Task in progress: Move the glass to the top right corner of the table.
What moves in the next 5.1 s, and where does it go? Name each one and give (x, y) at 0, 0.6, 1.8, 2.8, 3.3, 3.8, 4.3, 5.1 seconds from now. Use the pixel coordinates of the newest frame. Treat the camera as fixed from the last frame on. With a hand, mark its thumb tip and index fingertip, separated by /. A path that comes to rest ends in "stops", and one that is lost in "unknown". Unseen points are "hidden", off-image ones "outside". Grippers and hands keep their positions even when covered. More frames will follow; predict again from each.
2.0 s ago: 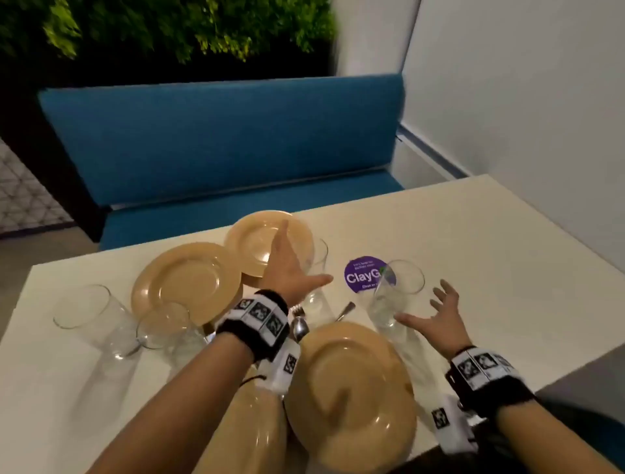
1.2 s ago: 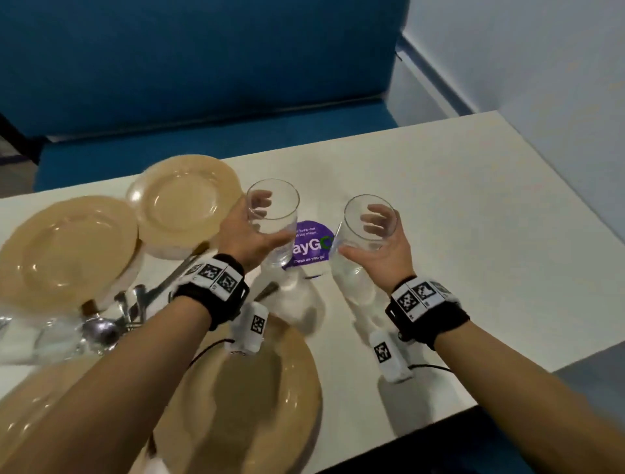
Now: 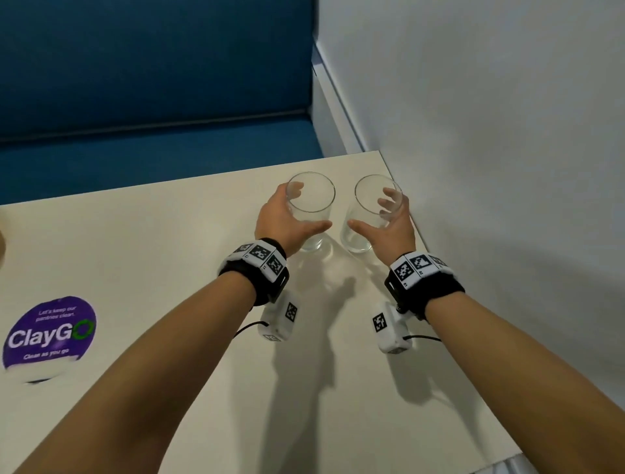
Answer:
clear drinking glass: (311, 209) (314, 197) hidden hidden (321, 193) stops
clear drinking glass: (371, 211) (358, 195) hidden hidden (364, 190) stops
clear drinking glass: outside outside outside outside outside (225, 278) (321, 253) (330, 237)
clear drinking glass: outside outside outside outside (25, 323) (292, 285) (367, 248) (376, 234)
left hand: (331, 220)/(302, 187) (325, 214)/(290, 175) outside outside outside (241, 304)/(222, 256) (336, 278)/(307, 236) (334, 265)/(299, 221)
right hand: (350, 223)/(382, 193) (338, 211)/(375, 182) outside outside (2, 330)/(60, 274) (272, 283)/(314, 249) (344, 255)/(383, 224) (354, 256)/(395, 233)

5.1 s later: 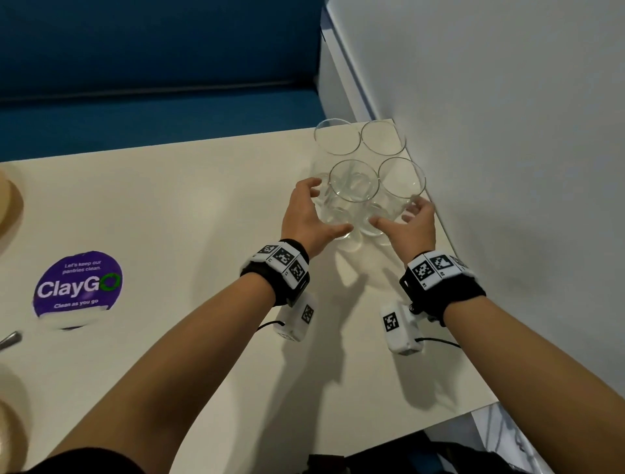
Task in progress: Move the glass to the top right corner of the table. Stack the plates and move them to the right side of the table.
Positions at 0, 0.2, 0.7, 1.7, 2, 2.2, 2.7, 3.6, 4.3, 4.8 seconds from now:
tan plate: outside outside outside outside (24, 167) outside outside outside outside (129, 266)
left hand: (353, 224)/(318, 182) (291, 231)/(259, 197) outside outside outside outside outside outside outside outside
right hand: (371, 217)/(410, 197) (328, 251)/(367, 231) outside outside outside outside outside outside outside (64, 312)/(89, 287)

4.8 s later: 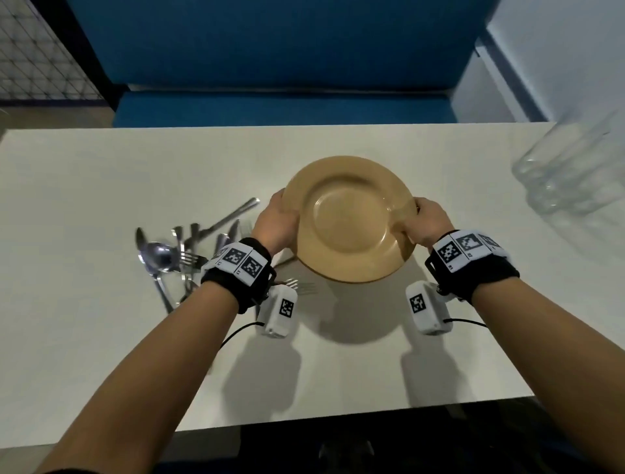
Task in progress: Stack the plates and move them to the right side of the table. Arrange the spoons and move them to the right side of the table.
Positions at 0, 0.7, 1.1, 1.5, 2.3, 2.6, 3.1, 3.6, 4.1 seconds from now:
tan plate: (350, 218) (474, 268) (515, 275) (518, 273) (565, 268) (565, 268) hidden hidden hidden
metal spoon: hidden hidden hidden hidden (271, 299) (260, 295) (243, 289) (226, 283) (161, 310)
metal spoon: (255, 278) (255, 278) (255, 278) (255, 278) (255, 278) (255, 278) (267, 274) (269, 275) (218, 252)
left hand: (302, 209)/(297, 192) (495, 259)/(475, 242) (558, 267)/(535, 251) (563, 259)/(541, 238) (468, 234)/(448, 218) (301, 255)/(293, 244) (250, 275)/(252, 263) (226, 276)/(236, 273) (205, 270)/(208, 270)
right hand: (396, 224)/(398, 212) (587, 266)/(590, 252) outside outside (531, 234)/(537, 209) (358, 238)/(359, 218) (277, 268)/(272, 267) (291, 268)/(283, 270) (228, 276)/(228, 269)

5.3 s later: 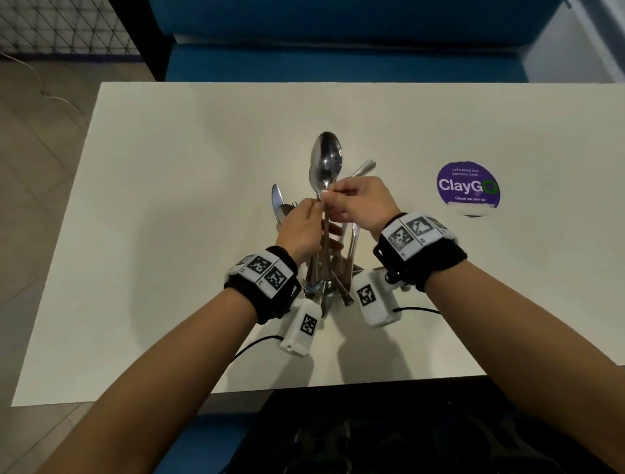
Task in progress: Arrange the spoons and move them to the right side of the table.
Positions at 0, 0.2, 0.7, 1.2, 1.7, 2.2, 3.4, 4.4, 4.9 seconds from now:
metal spoon: (318, 205) (302, 201) (277, 214) (292, 211) (275, 202) (245, 204) (264, 204) (290, 198) (315, 193)
metal spoon: (328, 200) (307, 199) hidden hidden hidden hidden hidden hidden hidden
metal spoon: hidden hidden (317, 247) (317, 247) (320, 248) (304, 243) hidden hidden hidden
metal spoon: (311, 228) (311, 228) (311, 228) (311, 228) (311, 228) (311, 228) (304, 235) (297, 195) hidden
metal fork: hidden hidden (316, 246) (371, 235) (378, 239) (384, 242) stops
left hand: (318, 200)/(329, 210) (296, 198)/(315, 211) (286, 213)/(282, 237) (293, 217)/(301, 225) (277, 211)/(289, 218) (244, 210)/(259, 217) (267, 208)/(280, 216) (286, 200)/(304, 210) (310, 204)/(327, 213)
right hand: (322, 195)/(322, 195) (305, 198)/(307, 197) (317, 252)/(329, 252) (365, 240)/(379, 239) (318, 220)/(309, 218) (329, 217)/(321, 222) (315, 238)/(316, 238) (290, 198)/(288, 205) (306, 195)/(305, 203)

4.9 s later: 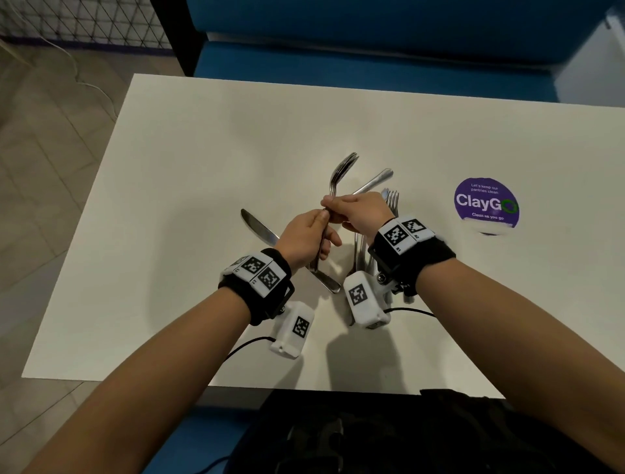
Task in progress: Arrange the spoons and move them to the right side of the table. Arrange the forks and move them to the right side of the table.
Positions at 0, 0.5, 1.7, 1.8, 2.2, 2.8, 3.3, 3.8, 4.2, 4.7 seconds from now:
metal spoon: (331, 198) (431, 185) outside outside outside outside stops
metal fork: (419, 260) (419, 260) (419, 260) (419, 260) (419, 260) (415, 262) (411, 263) (375, 221) (361, 221) (378, 211)
metal fork: (395, 253) (395, 253) (395, 253) (395, 253) (395, 253) (395, 253) (395, 253) (395, 253) (409, 237) (385, 207)
left hand: (325, 209)/(340, 219) (419, 212)/(427, 223) outside outside outside (470, 221)/(465, 213) (407, 267)/(397, 267) (384, 211)/(389, 220) (366, 216)/(374, 223) (372, 211)/(388, 217)
right hand: (322, 199)/(320, 207) (414, 183)/(414, 191) outside outside outside (510, 221)/(505, 221) (433, 212)/(428, 209) (392, 250)/(404, 249) (407, 246)/(411, 251) (380, 222)/(388, 224)

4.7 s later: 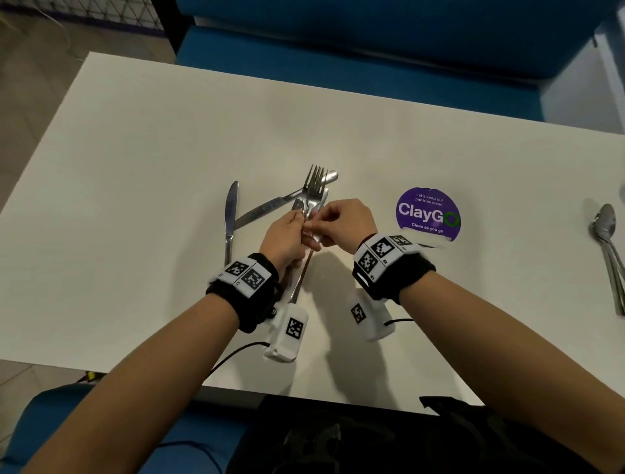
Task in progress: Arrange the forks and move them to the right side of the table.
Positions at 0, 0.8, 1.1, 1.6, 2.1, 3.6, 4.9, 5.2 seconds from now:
metal fork: (306, 213) (282, 216) (286, 214) (213, 192) (193, 190) (374, 204) (591, 253) (591, 253)
metal fork: (305, 262) (330, 240) (299, 210) hidden hidden hidden hidden hidden
metal fork: hidden hidden hidden (268, 259) (242, 255) hidden hidden hidden
left hand: (299, 213)/(316, 220) (285, 217)/(295, 237) (288, 210)/(307, 227) (224, 193)/(228, 214) (203, 196)/(206, 213) (365, 212)/(377, 231) (574, 253)/(569, 253) (581, 254)/(574, 252)
right hand: (306, 225)/(313, 227) (324, 241)/(328, 242) (294, 217)/(295, 217) (286, 225)/(284, 220) (265, 229)/(264, 230) (365, 198)/(363, 207) outside (618, 252)/(623, 259)

